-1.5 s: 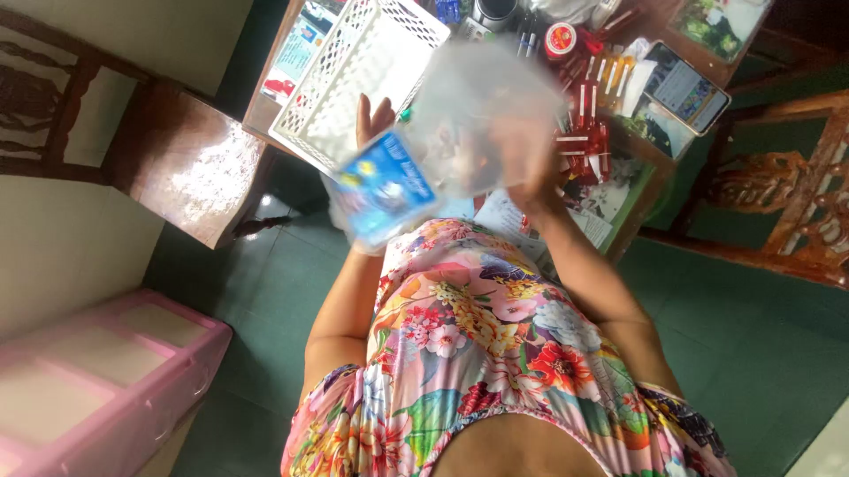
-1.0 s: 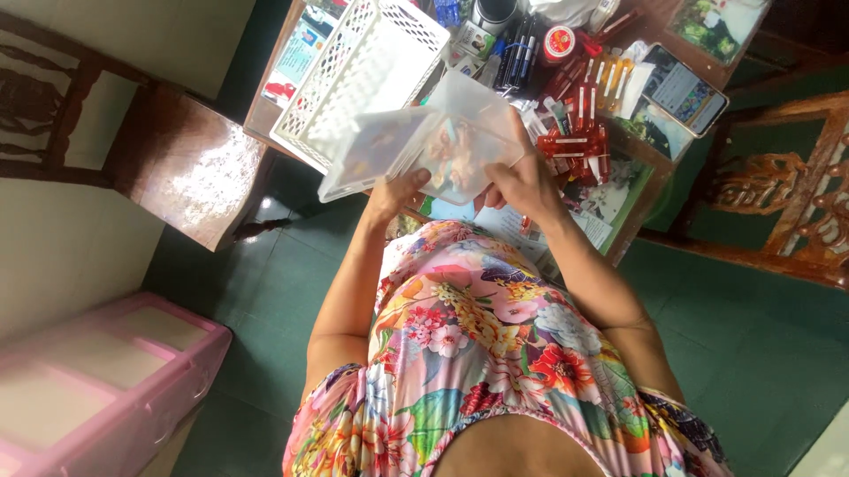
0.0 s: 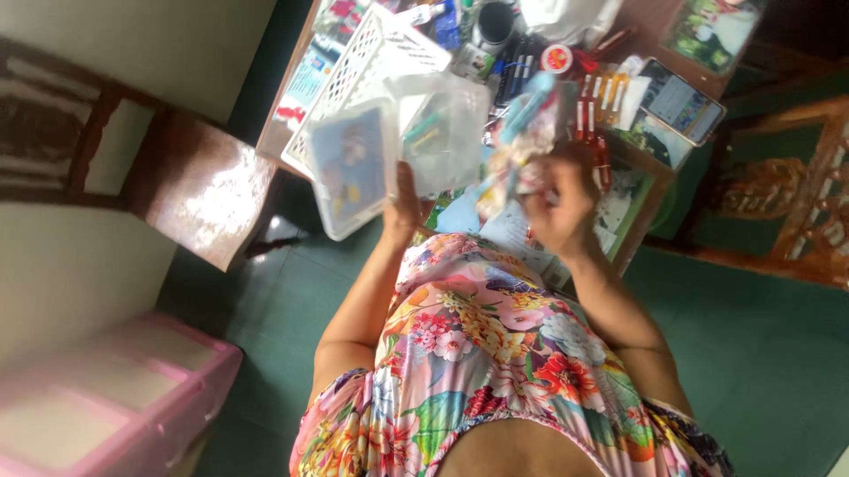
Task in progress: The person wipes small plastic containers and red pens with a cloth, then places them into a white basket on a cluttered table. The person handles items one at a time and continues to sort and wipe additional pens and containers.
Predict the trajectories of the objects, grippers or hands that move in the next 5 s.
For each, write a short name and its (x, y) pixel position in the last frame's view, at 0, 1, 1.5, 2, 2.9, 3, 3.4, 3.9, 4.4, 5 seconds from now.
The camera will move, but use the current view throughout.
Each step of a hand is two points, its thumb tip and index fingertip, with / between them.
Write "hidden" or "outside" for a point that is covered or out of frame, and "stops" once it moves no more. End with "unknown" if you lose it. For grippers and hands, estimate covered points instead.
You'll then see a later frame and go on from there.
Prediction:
clear hinged plastic box with blue label: (398, 148) (461, 147) (475, 149) (491, 146) (460, 148) (457, 145) (459, 140) (404, 121) (500, 161) (511, 184)
floral cloth with light blue trim: (523, 143) (505, 128) (489, 138) (494, 121) (496, 142) (484, 147) (484, 162) (575, 146) (510, 160) (581, 117)
left hand: (430, 192)/(396, 161) (481, 146)/(456, 160) (479, 182)/(450, 119) (479, 194)/(471, 144) (470, 154)/(456, 157) (466, 164)/(460, 166) (459, 156)/(454, 153) (399, 130)/(410, 100) (497, 195)/(505, 167) (499, 198)/(509, 174)
right hand: (533, 176)/(535, 159) (480, 141)/(492, 146) (469, 183)/(480, 184) (469, 169)/(477, 170) (473, 190)/(474, 170) (478, 164)/(484, 134) (472, 198)/(460, 176) (579, 177)/(582, 150) (484, 180)/(489, 175) (556, 131)/(555, 124)

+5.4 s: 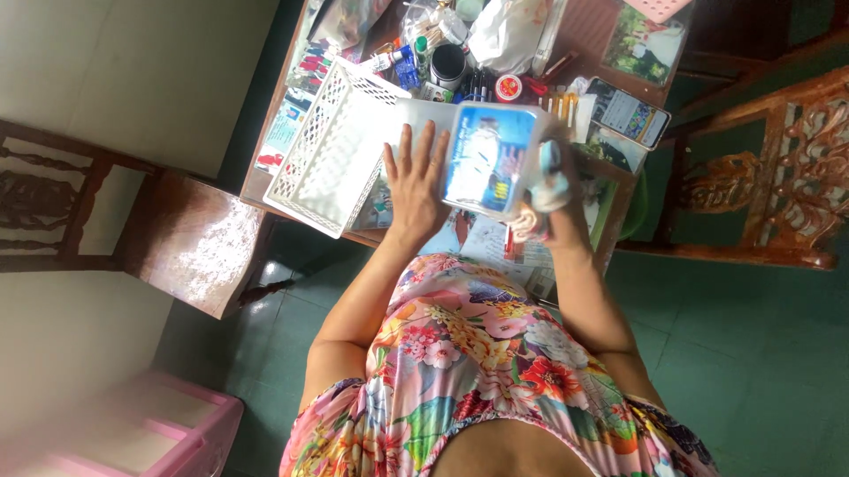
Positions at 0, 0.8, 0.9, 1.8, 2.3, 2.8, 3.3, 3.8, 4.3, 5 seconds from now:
clear hinged plastic box with blue label: (458, 156) (472, 200) (463, 176) (515, 136) (502, 173) (454, 145) (455, 149) (448, 151) (423, 147) (443, 139)
floral cloth with light blue trim: (544, 188) (585, 129) (648, 113) (496, 164) (562, 149) (547, 136) (515, 132) (541, 119) (516, 129) (506, 180)
left hand: (444, 178)/(449, 131) (470, 203)/(452, 197) (462, 179)/(450, 180) (493, 194)/(494, 182) (479, 191)/(487, 173) (458, 159)/(465, 149) (459, 173)/(462, 164) (457, 185)/(464, 161) (426, 162)/(442, 138) (419, 150)/(440, 128)
right hand: (529, 179)/(541, 145) (597, 129)/(592, 113) (640, 125)/(657, 100) (484, 170)/(505, 129) (555, 148)/(550, 134) (542, 160)/(539, 147) (503, 166)/(490, 145) (544, 143)/(539, 114) (511, 155)/(499, 129) (489, 191)/(529, 171)

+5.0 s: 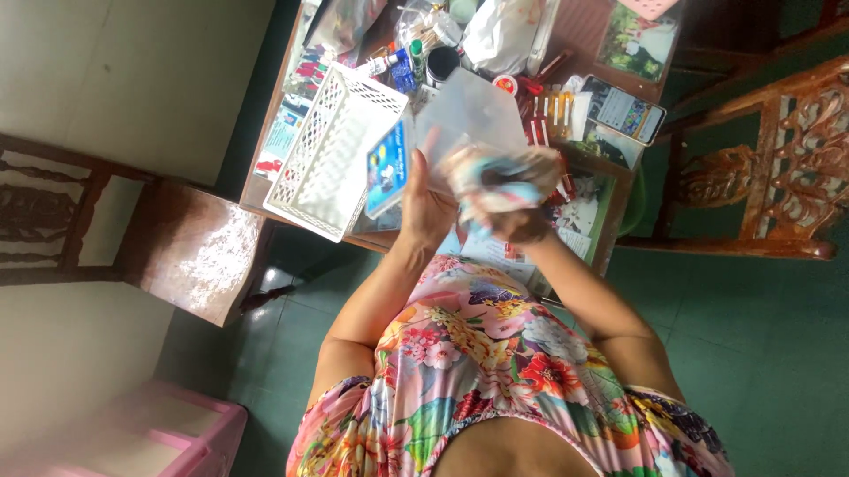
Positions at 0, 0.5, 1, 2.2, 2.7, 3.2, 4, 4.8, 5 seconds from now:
clear hinged plastic box with blue label: (438, 139) (476, 199) (480, 220) (458, 187) (460, 195) (494, 197) (503, 230) (499, 237) (499, 237)
floral cloth with light blue trim: (501, 179) (543, 134) (534, 153) (620, 180) (679, 178) (506, 229) hidden (472, 268) (472, 269)
white perforated plastic basket: (334, 151) (334, 151) (334, 151) (334, 151) (334, 151) (334, 151) (334, 151) (319, 114) (313, 96)
left hand: (414, 150)/(434, 128) (486, 219)/(495, 222) (485, 254)/(484, 202) (450, 233)/(449, 162) (450, 239)/(451, 160) (489, 266)/(470, 160) (477, 288)/(480, 188) (295, 181)/(252, 160) (280, 161)/(241, 140)
right hand: (485, 190)/(524, 169) (558, 164)/(553, 158) (579, 142)/(577, 146) (677, 210)/(646, 169) (757, 249)/(739, 165) (492, 239)/(477, 200) (477, 268)/(474, 257) (492, 277)/(455, 254) (489, 275)/(455, 255)

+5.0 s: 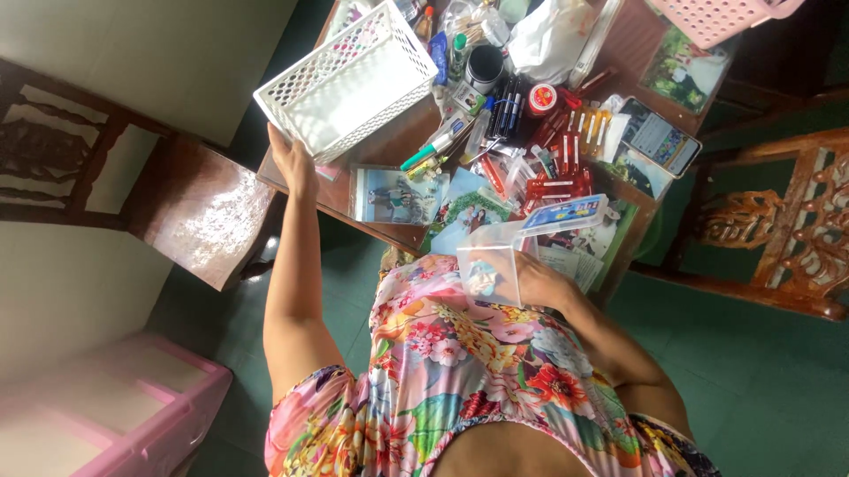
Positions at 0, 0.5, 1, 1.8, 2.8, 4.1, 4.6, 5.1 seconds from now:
clear hinged plastic box with blue label: (515, 248) (512, 252) (519, 215) (473, 188) (459, 140) (482, 161) (538, 214) (533, 203)
floral cloth with light blue trim: (483, 276) (482, 270) (479, 233) (510, 206) (572, 181) (583, 169) (508, 166) (499, 168)
left hand: (304, 144)/(268, 118) (452, 246)/(438, 187) (479, 203)/(499, 190) (417, 192)/(454, 149) (392, 169)/(435, 147) (461, 181)/(469, 174) (498, 241)/(516, 196) (484, 213)/(504, 180)
right hand: (499, 284)/(468, 260) (487, 279)/(471, 254) (476, 233)/(471, 200) (501, 232)/(503, 208) (541, 210)/(544, 171) (555, 199)/(563, 176) (490, 203)/(494, 201) (490, 208)/(503, 214)

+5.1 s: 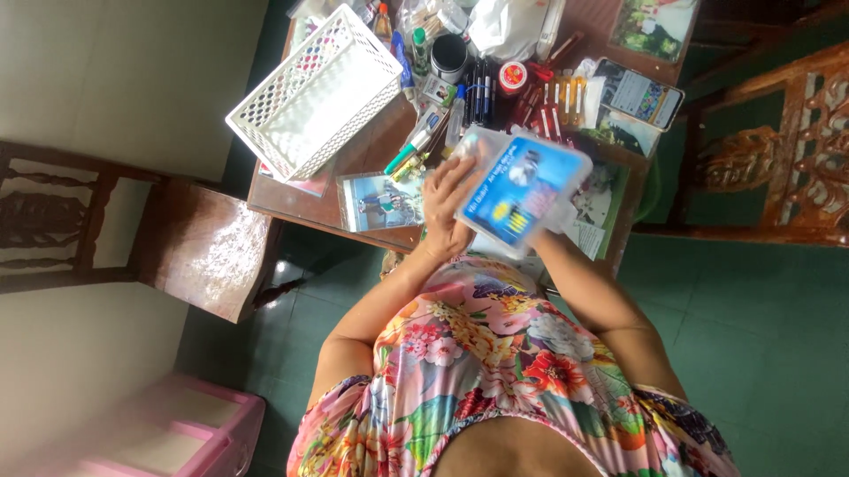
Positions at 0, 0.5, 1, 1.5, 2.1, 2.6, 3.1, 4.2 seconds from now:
clear hinged plastic box with blue label: (511, 188) (498, 170) (446, 164) (426, 169) (458, 225) (466, 233) (468, 258) (353, 163)
floral cloth with light blue trim: (478, 156) (486, 223) (514, 194) (536, 182) (524, 179) (514, 184) (517, 225) (488, 214)
left hand: (463, 205)/(479, 169) (450, 178)/(468, 169) (446, 176)/(457, 161) (425, 180)/(431, 157) (443, 209)/(445, 192) (442, 208)/(452, 195) (457, 218)/(476, 213) (365, 178)/(354, 160)
right hand: (475, 197)/(489, 202) (480, 225)/(462, 189) (509, 194)/(518, 161) (559, 173)/(557, 148) (557, 153)/(529, 126) (506, 195)/(513, 156) (506, 230)/(510, 186) (478, 219)/(492, 188)

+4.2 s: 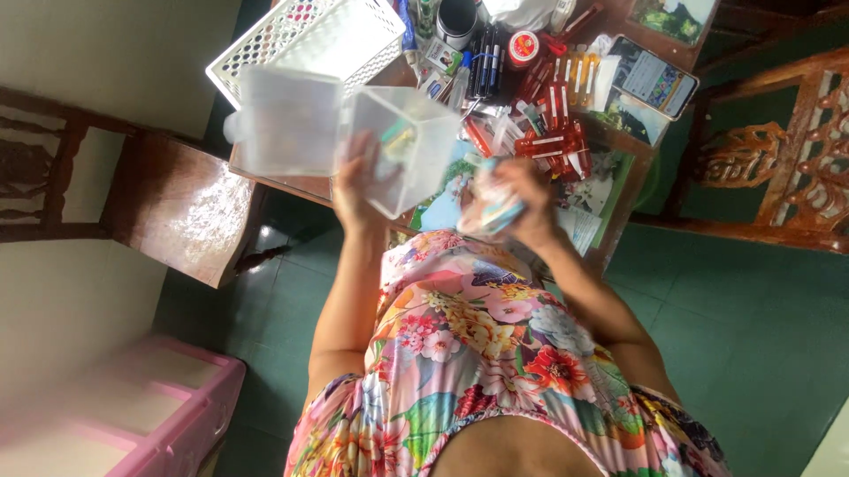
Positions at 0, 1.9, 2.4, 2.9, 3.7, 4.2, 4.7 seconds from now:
clear hinged plastic box with blue label: (352, 136) (330, 179) (331, 182) (364, 176) (345, 175) (337, 154) (331, 150)
floral cloth with light blue trim: (491, 201) hidden outside (645, 17) (645, 17) hidden hidden
left hand: (364, 154)/(352, 133) (331, 199)/(323, 189) (333, 205)/(322, 192) (358, 191)/(353, 176) (342, 192)/(337, 183) (333, 163)/(319, 151) (336, 209)/(310, 197)

